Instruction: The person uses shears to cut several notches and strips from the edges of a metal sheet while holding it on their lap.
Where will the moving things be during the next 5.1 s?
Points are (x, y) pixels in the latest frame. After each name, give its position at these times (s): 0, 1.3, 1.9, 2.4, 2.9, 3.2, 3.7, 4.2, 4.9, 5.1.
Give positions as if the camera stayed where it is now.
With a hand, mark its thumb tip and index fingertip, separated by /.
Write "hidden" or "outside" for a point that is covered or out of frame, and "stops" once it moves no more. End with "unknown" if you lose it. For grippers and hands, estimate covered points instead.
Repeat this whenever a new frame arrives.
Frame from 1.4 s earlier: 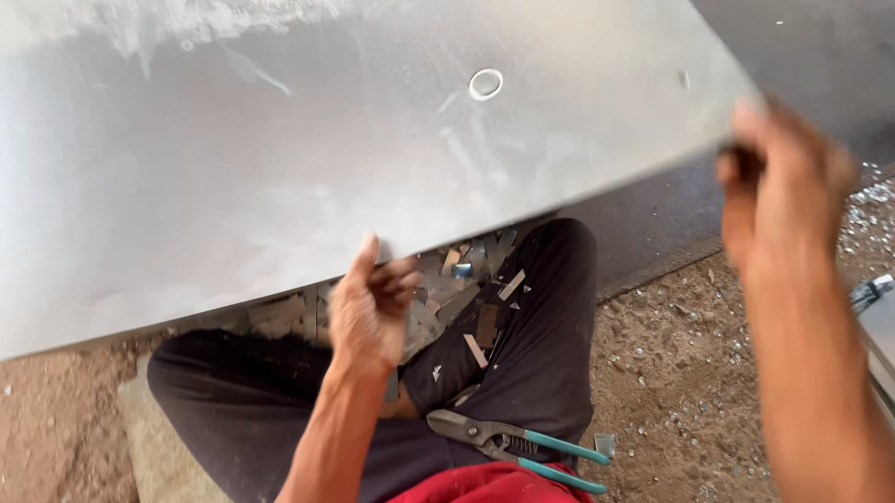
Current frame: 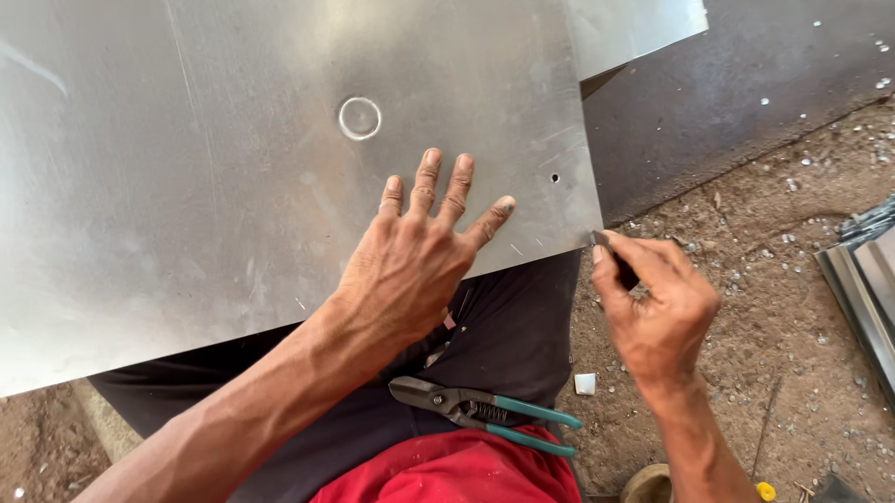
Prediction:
large metal sheet: (294, 161) (303, 149) (218, 199) (151, 321) (132, 374) (146, 376) (172, 280) (255, 250) stops
teal-handled shears: (473, 408) (473, 408) (491, 405) (552, 360) (413, 397) (411, 396) (489, 367) (481, 352) (459, 318) (463, 325)
small dark metal marking gauge: (617, 261) (520, 313) (527, 298) stops
left hand: (452, 287)/(510, 197) (454, 279)/(511, 203) (438, 257)/(455, 262) (221, 463)/(214, 438) (253, 491)/(267, 464) (256, 496)/(263, 471) (352, 329)/(370, 322) (401, 289)/(413, 277) (400, 313)/(408, 308) (403, 317)/(409, 309)
right hand: (596, 248)/(607, 230) (510, 301)/(514, 286) (542, 448)/(525, 384) (588, 408)/(565, 384) (462, 458)/(447, 424) (462, 440)/(460, 422) (502, 470)/(466, 414) (470, 438)/(446, 394) (435, 395)/(430, 385) (431, 390)/(430, 388)

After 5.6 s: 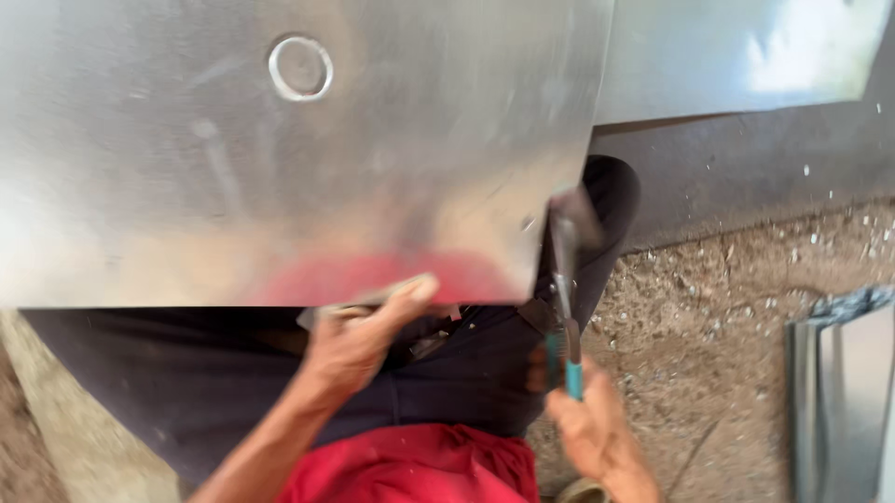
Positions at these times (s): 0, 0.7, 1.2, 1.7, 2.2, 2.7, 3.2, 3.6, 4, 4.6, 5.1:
large metal sheet: (301, 147) (443, 132) (345, 134) (185, 236) (168, 263) (179, 234) (220, 198) (205, 200) (175, 172) (316, 167) (275, 165)
teal-handled shears: (565, 314) (548, 318) (516, 354) (452, 369) (431, 361) (413, 369) (509, 372) (518, 376) (548, 361) (520, 357) (523, 377)
left hand: (415, 292)/(423, 280) (575, 254)/(569, 246) (524, 262)/(525, 258) (281, 401)/(265, 362) (260, 419)/(251, 371) (257, 416)/(260, 381) (388, 345)/(359, 302) (363, 320)/(375, 299) (328, 321)/(329, 301) (511, 279)/(519, 266) (250, 277)/(252, 283)
right hand: (553, 396)/(540, 358) (507, 384)/(487, 366) (487, 439)/(460, 401) (513, 442)/(466, 380) (477, 424)/(476, 398) (456, 424)/(462, 409) (540, 450)/(536, 442) (544, 446)/(539, 436) (540, 457)/(519, 423) (499, 432)/(489, 415) (526, 458)/(504, 419)

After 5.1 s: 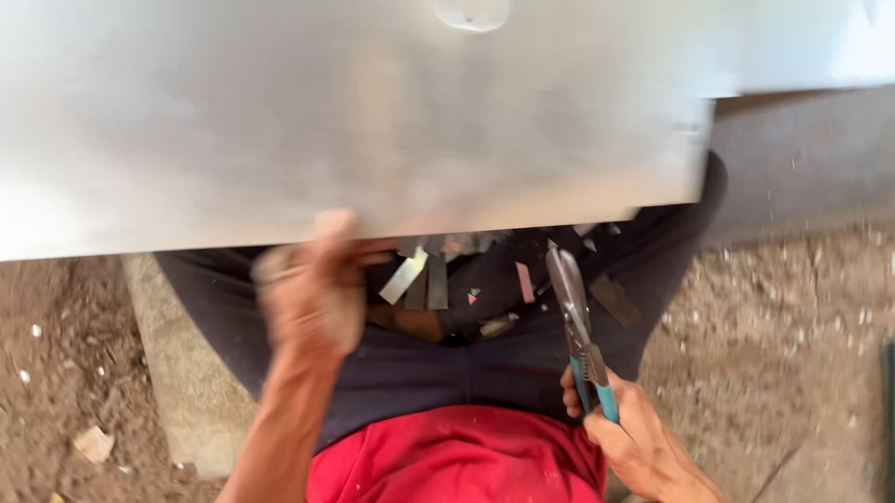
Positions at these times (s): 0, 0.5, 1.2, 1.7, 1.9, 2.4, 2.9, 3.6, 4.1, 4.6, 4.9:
large metal sheet: (364, 119) (343, 135) (424, 105) (395, 113) (383, 87) (309, 118) (211, 215) (214, 210) (262, 206) (245, 204) (249, 192)
teal-handled shears: (580, 340) (517, 295) (550, 286) (614, 274) (624, 315) (695, 288) (432, 333) (442, 283) (454, 308) (538, 316) (552, 406)
left hand: (339, 220)/(339, 227) (404, 226)/(431, 229) (542, 203)/(542, 189) (558, 184)/(560, 213) (515, 259)/(512, 217) (115, 300)/(154, 298) (268, 297)/(282, 285) (297, 282)/(315, 267) (442, 254)/(448, 233) (431, 209)/(448, 215) (440, 220)/(440, 256)
right hand: (584, 416)/(561, 380) (556, 365)/(543, 340) (499, 368)/(490, 350) (625, 352)/(627, 344) (605, 406)/(585, 376) (634, 364)/(626, 336) (501, 394)/(478, 366) (523, 320)/(529, 314) (455, 398)/(458, 395) (604, 371)/(611, 328) (605, 476)/(628, 452)

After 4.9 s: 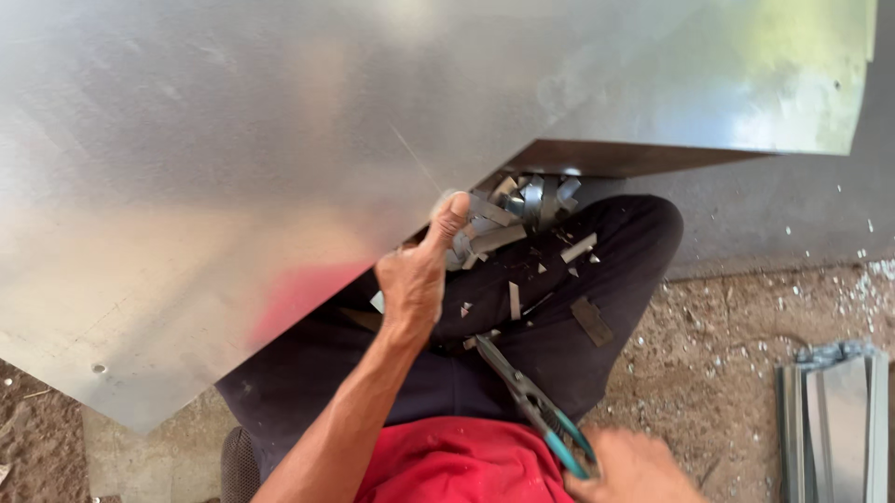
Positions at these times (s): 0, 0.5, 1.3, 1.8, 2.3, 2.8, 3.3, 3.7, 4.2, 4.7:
large metal sheet: (273, 154) (269, 119) (427, 112) (403, 114) (402, 87) (439, 93) (570, 135) (619, 160) (601, 156) (434, 109)
teal-handled shears: (531, 401) (528, 385) (528, 385) (528, 385) (528, 385) (514, 385) (633, 433) (663, 376) (629, 374) (535, 366)
small dark metal marking gauge: (592, 321) (594, 315) (614, 212) (628, 267) (604, 295) (586, 318) (571, 336) stops
left hand: (460, 209)/(448, 246) (231, 312)/(139, 300) (494, 280)/(489, 306) (492, 277)/(487, 304) (498, 269)/(491, 295) (443, 253)/(444, 257) (666, 290)/(657, 294) (693, 294)/(679, 298) (696, 293)/(683, 293) (338, 258)/(339, 254)
right hand: (574, 469)/(591, 449) (579, 325)/(607, 297) (632, 223)/(640, 207) (646, 284)/(634, 265) (613, 260)/(600, 245) (559, 453)/(570, 403) (626, 474)/(616, 457) (657, 439)/(627, 405) (608, 447)/(593, 435) (578, 431)/(542, 393)

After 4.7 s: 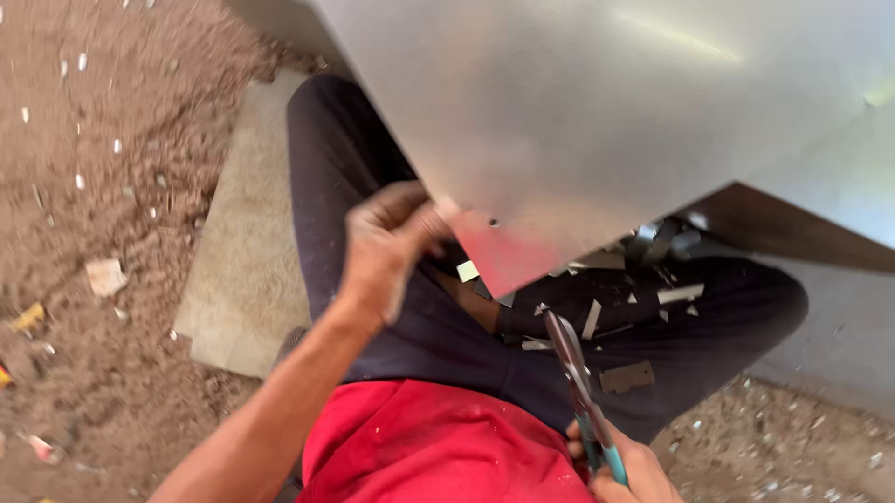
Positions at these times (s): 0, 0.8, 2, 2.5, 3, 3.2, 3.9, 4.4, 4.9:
large metal sheet: (587, 105) (529, 99) (518, 83) (491, 36) (462, 54) (457, 60) (566, 118) (690, 198) (658, 193)
teal-handled shears: (583, 398) (533, 340) (553, 377) (583, 334) (543, 269) (553, 263) (643, 411) (686, 438) (688, 422)
left hand: (451, 217)/(451, 215) (456, 285)/(460, 287) (414, 241)/(401, 224) (462, 235)/(476, 254) (404, 232)/(410, 192) (403, 232)/(407, 188) (647, 311)/(646, 312) (742, 370)/(736, 370) (722, 369)/(719, 368)
right hand: (610, 479)/(582, 428) (556, 409)/(549, 395) (578, 444)/(575, 427) (602, 391)/(585, 377) (600, 328)/(579, 302) (611, 316)/(596, 295) (606, 472)/(581, 423) (639, 497)/(635, 441) (641, 466)/(634, 450)

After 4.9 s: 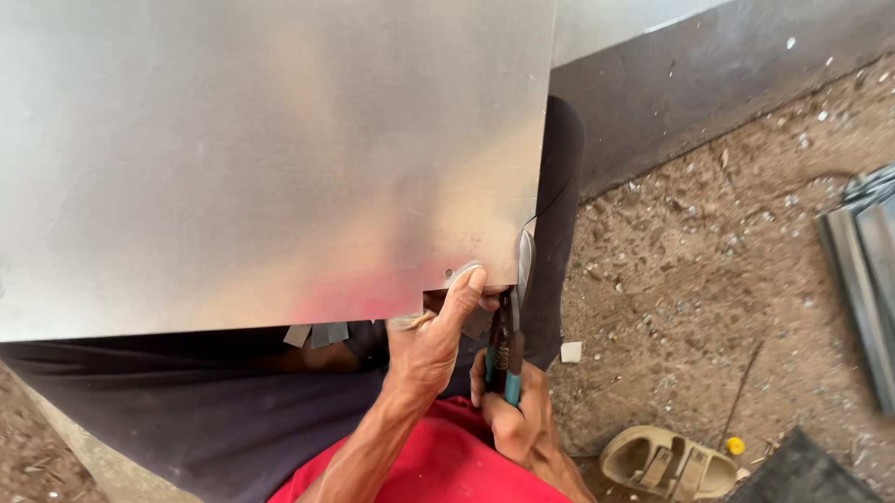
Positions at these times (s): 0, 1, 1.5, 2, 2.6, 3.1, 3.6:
large metal sheet: (273, 161) outside outside outside outside outside outside
teal-handled shears: (509, 328) (291, 353) (244, 324) (250, 394) (251, 355) (269, 354) (247, 391)
left hand: (478, 278)/(485, 272) (90, 437)/(72, 407) outside outside/(7, 429) outside/(9, 436) outside/(20, 442) (36, 444)/(42, 432)
right hand: (495, 398)/(484, 387) (348, 418)/(326, 381) (294, 375)/(292, 340) (288, 489)/(281, 449) (306, 409)/(295, 377) (323, 430)/(312, 393) (275, 459)/(286, 448)

